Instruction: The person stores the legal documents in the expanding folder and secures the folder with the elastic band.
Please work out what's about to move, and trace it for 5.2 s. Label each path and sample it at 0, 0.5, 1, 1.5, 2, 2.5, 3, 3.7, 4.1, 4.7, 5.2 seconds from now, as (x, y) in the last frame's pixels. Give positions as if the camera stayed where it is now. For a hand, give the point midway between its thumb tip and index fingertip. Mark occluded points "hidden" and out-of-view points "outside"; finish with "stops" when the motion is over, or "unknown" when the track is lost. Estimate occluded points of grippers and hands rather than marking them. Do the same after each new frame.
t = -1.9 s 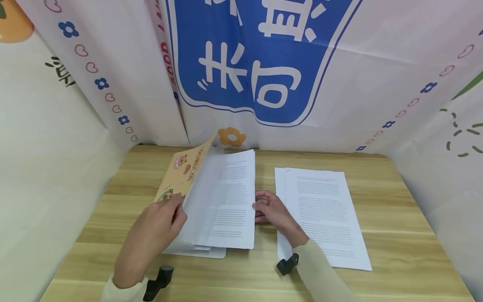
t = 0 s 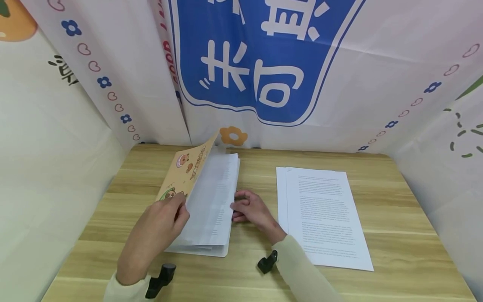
right hand: (226, 201) (222, 201) (221, 202) (219, 202) (219, 203) (221, 203) (229, 206) (279, 201) (315, 208) (339, 215) (344, 215)

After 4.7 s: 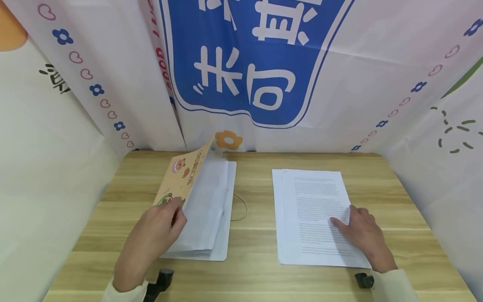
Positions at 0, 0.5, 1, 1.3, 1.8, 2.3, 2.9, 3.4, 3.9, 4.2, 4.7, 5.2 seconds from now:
white printed document: (320, 216) (321, 216) (319, 216) (318, 217) (318, 217) (317, 216) (318, 210) (310, 207) (300, 205) (296, 203) (282, 201) (266, 205)
right hand: (335, 214) (340, 214) (339, 212) (344, 214) (345, 214) (344, 215) (345, 214) (335, 211) (326, 208) (322, 206) (308, 201) (292, 200)

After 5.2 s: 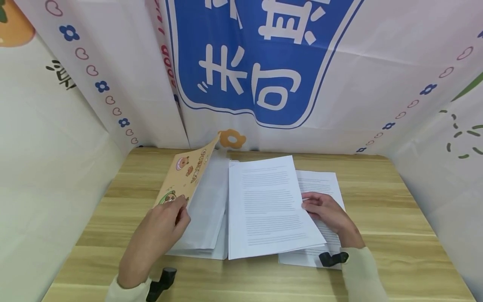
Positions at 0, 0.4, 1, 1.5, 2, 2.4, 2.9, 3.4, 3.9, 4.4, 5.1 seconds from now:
white printed document: (269, 206) (262, 207) (250, 195) (248, 191) (245, 192) (239, 193) (233, 195) (226, 197) (219, 198) (212, 199) (208, 199)
right hand: (295, 201) (287, 198) (276, 188) (274, 183) (272, 185) (265, 188) (260, 190) (251, 191) (240, 192) (230, 194) (221, 194)

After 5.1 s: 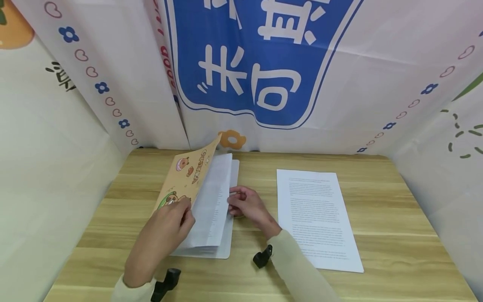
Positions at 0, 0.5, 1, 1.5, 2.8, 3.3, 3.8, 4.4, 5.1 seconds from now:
right hand: (222, 195) (219, 194) (215, 195) (215, 196) (270, 198) (307, 203) (331, 212) stops

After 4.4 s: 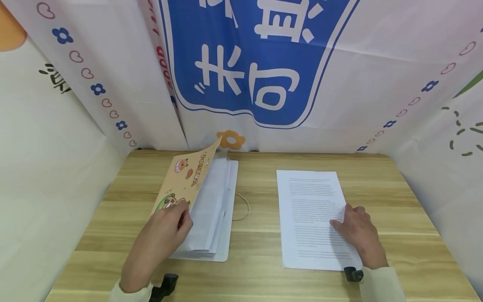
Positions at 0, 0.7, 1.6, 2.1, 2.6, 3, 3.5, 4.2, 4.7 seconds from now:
white printed document: (316, 218) (315, 219) (306, 224) (308, 218) (309, 215) (307, 212) (297, 208) (275, 208) (263, 210)
right hand: (334, 215) (334, 214) (331, 220) (333, 217) (332, 216) (330, 213) (318, 207) (298, 205) (287, 202)

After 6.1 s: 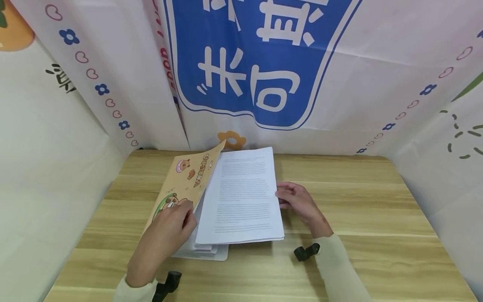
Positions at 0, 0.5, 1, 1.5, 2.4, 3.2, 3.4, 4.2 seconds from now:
white printed document: (241, 197) (234, 197) (226, 199) (219, 200) (212, 202) (207, 204) (206, 204) (212, 208)
left hand: (184, 217) (185, 218) (187, 218) (186, 218) (187, 217) (187, 217) (187, 217) (194, 220)
right hand: (269, 189) (262, 190) (252, 192) (238, 194) (220, 193) (213, 193) (212, 193) (219, 195)

